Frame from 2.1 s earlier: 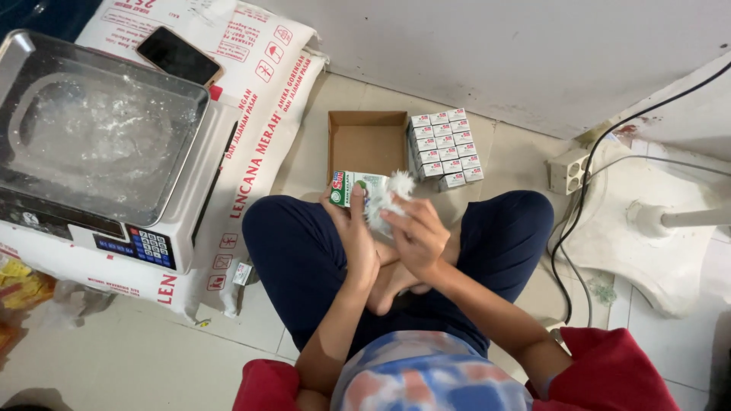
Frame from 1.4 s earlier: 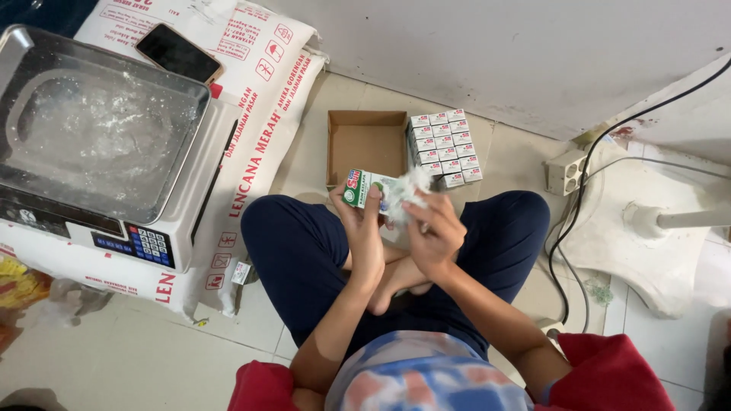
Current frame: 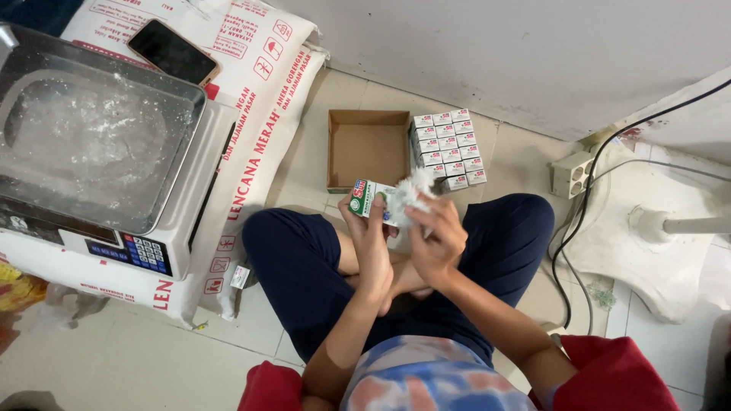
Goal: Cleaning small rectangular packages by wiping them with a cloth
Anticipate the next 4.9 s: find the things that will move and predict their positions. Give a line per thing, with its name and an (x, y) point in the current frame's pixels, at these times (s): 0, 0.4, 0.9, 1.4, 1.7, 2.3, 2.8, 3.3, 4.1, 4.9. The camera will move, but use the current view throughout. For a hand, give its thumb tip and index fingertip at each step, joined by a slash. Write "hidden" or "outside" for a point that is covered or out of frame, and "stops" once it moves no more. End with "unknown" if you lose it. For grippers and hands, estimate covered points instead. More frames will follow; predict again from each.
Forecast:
small green and white carton: (377, 202) (373, 198) (376, 199) (374, 193) (372, 195) (368, 197) (376, 202) (363, 188) (360, 188) (374, 190)
fluffy white cloth: (409, 201) (400, 213) (407, 191) (398, 215) (395, 218) (386, 227) (413, 207) (385, 216) (396, 194) (410, 204)
left hand: (376, 198)/(360, 190) (375, 191)/(362, 185) (374, 194)/(360, 187) (373, 187)/(359, 180) (370, 190)/(356, 186) (362, 189)/(355, 183) (370, 195)/(363, 190) (353, 180)/(347, 176) (348, 177)/(336, 169) (379, 189)/(358, 172)
right hand: (414, 208)/(407, 211) (395, 228)/(392, 231) (417, 201)/(406, 197) (412, 219)/(392, 220) (405, 225)/(388, 228) (402, 221)/(384, 225) (438, 201)/(414, 196) (404, 217)/(388, 206) (415, 202)/(404, 191) (417, 201)/(416, 196)

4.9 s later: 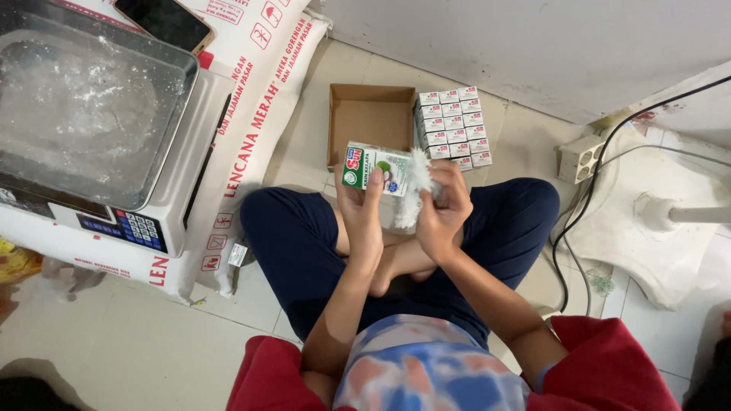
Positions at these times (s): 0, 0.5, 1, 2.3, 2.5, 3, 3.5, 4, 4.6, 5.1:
small green and white carton: (377, 170) (386, 172) (382, 169) (389, 174) (378, 174) (381, 172) (367, 189) (369, 186) (379, 203) (372, 191)
fluffy white cloth: (415, 186) (416, 171) (406, 199) (414, 191) (411, 190) (407, 164) (402, 180) (388, 203) (401, 169) (401, 175)
left hand: (382, 170)/(360, 151) (396, 174)/(374, 168) (397, 170)/(368, 163) (405, 183)/(377, 162) (395, 181)/(365, 162) (400, 182)/(376, 162) (341, 178)/(344, 153) (344, 168)/(361, 160) (372, 182)/(358, 156) (359, 175)/(354, 152)
right hand: (422, 183)/(422, 178) (420, 177)/(423, 168) (407, 184)/(413, 178) (421, 174)/(420, 167) (421, 170)/(421, 165) (413, 175)/(412, 167) (380, 203)/(371, 204) (373, 228)/(365, 228) (389, 190)/(378, 188) (390, 204)/(379, 201)

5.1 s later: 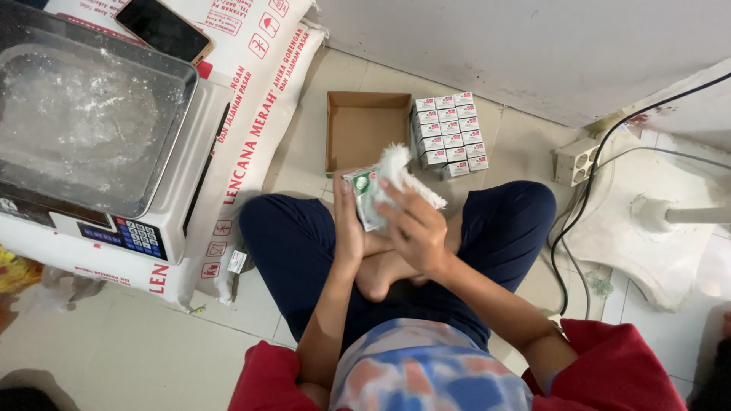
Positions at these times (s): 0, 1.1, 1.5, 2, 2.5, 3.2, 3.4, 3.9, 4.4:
fluffy white cloth: (397, 180) (408, 173) (401, 164) (390, 191) (398, 168) (393, 180) (391, 178) (381, 196) (387, 181)
left hand: (356, 181)/(352, 159) (365, 207)/(384, 163) (387, 201)/(372, 167) (375, 199)/(376, 167) (379, 194)/(373, 167) (372, 204)/(372, 173) (361, 205)/(370, 170) (374, 193)/(380, 169) (362, 206)/(377, 169)
right hand: (386, 209)/(376, 207) (393, 198)/(384, 199) (405, 184)/(390, 185) (387, 209)/(372, 214) (409, 180)/(391, 183) (402, 189)/(383, 193) (398, 191)/(379, 195) (373, 221)/(362, 226) (399, 191)/(381, 196)

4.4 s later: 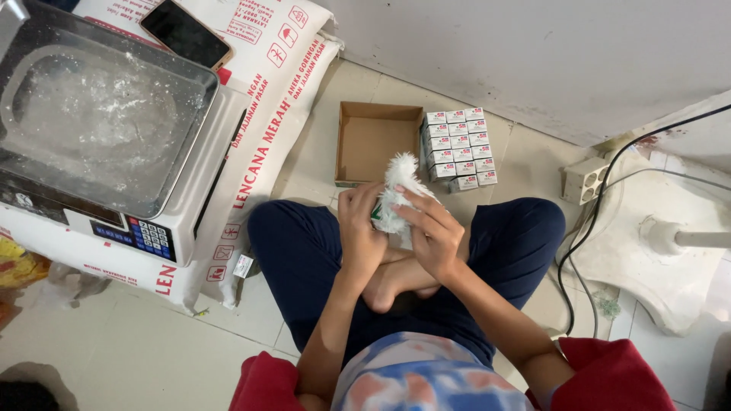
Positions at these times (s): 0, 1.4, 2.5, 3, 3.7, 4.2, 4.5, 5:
small green and white carton: (382, 209) (387, 213) (380, 215) (388, 225) (377, 222) (379, 218) (379, 217) (379, 226)
fluffy white cloth: (400, 195) (404, 187) (408, 205) (399, 200) (389, 192) (392, 183) (387, 183) (386, 211)
left hand: (372, 218)/(390, 183) (399, 208)/(376, 202) (376, 194)/(384, 189) (378, 210)/(394, 218) (362, 196)/(387, 204) (370, 198)/(399, 205) (369, 193)/(396, 202) (371, 198)/(385, 200)
right hand: (412, 206)/(394, 210) (417, 203)/(396, 207) (410, 224)/(394, 225) (404, 215)/(393, 208) (399, 221)/(382, 219) (407, 207)/(390, 208) (403, 201)/(389, 205) (394, 244)/(380, 244)

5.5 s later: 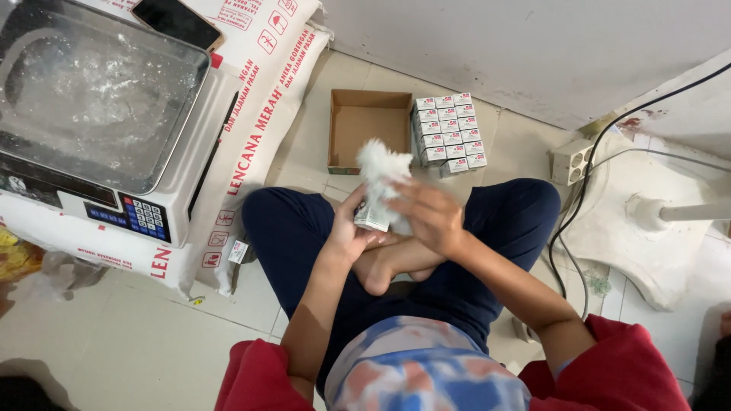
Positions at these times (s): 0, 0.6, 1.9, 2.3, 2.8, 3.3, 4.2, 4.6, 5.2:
small green and white carton: (372, 209) hidden (360, 152) (363, 157) (364, 157) (366, 169) (381, 174) (382, 175) (363, 166)
fluffy white cloth: (384, 176) (380, 205) (384, 168) (378, 164) (382, 161) (387, 158) (404, 157) (408, 162) (380, 191)
left hand: (367, 184)/(384, 194) (357, 172)/(384, 176) (350, 141)/(360, 119) (356, 125)/(363, 134) (358, 140)/(377, 136) (361, 150)/(368, 148) (375, 163)/(383, 142) (383, 166)/(377, 133) (352, 162)/(361, 139)
right hand: (404, 206)/(388, 206) (392, 239)/(376, 236) (382, 189)/(370, 188) (383, 182)/(371, 179) (380, 179)/(369, 179) (394, 165)/(385, 156) (412, 153)/(409, 153) (412, 157)/(414, 158) (375, 208)/(377, 210)

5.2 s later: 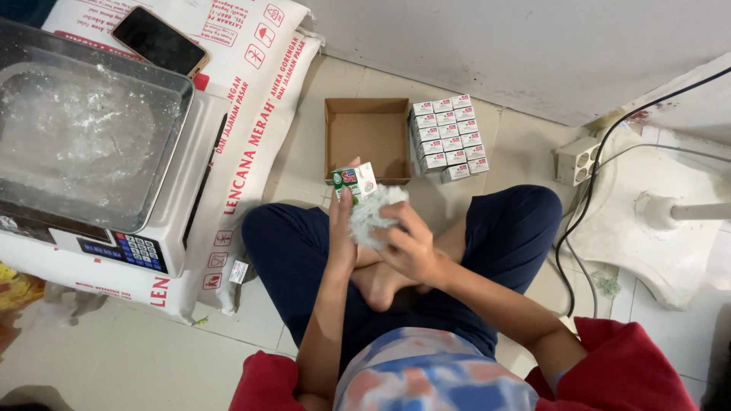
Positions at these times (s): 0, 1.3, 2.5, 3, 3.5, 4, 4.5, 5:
small green and white carton: (358, 191) (377, 197) (381, 195) (391, 202) (397, 207) (399, 212) (389, 212) (381, 206)
fluffy white cloth: (376, 216) (397, 195) (408, 207) (418, 197) (423, 195) (420, 194) (405, 205) (381, 228)
left hand: (345, 188)/(355, 162) (372, 184)/(372, 171) (373, 188)/(365, 170) (395, 190)/(389, 170) (403, 191)/(389, 180) (395, 198)/(408, 211) (381, 199)/(395, 210) (370, 194)/(376, 196)
right hand: (372, 233)/(373, 235) (404, 208)/(401, 191) (403, 209)/(411, 213) (415, 195)/(422, 200) (417, 186)/(423, 192) (422, 180)/(423, 189) (409, 194)/(407, 196) (385, 230)/(387, 224)

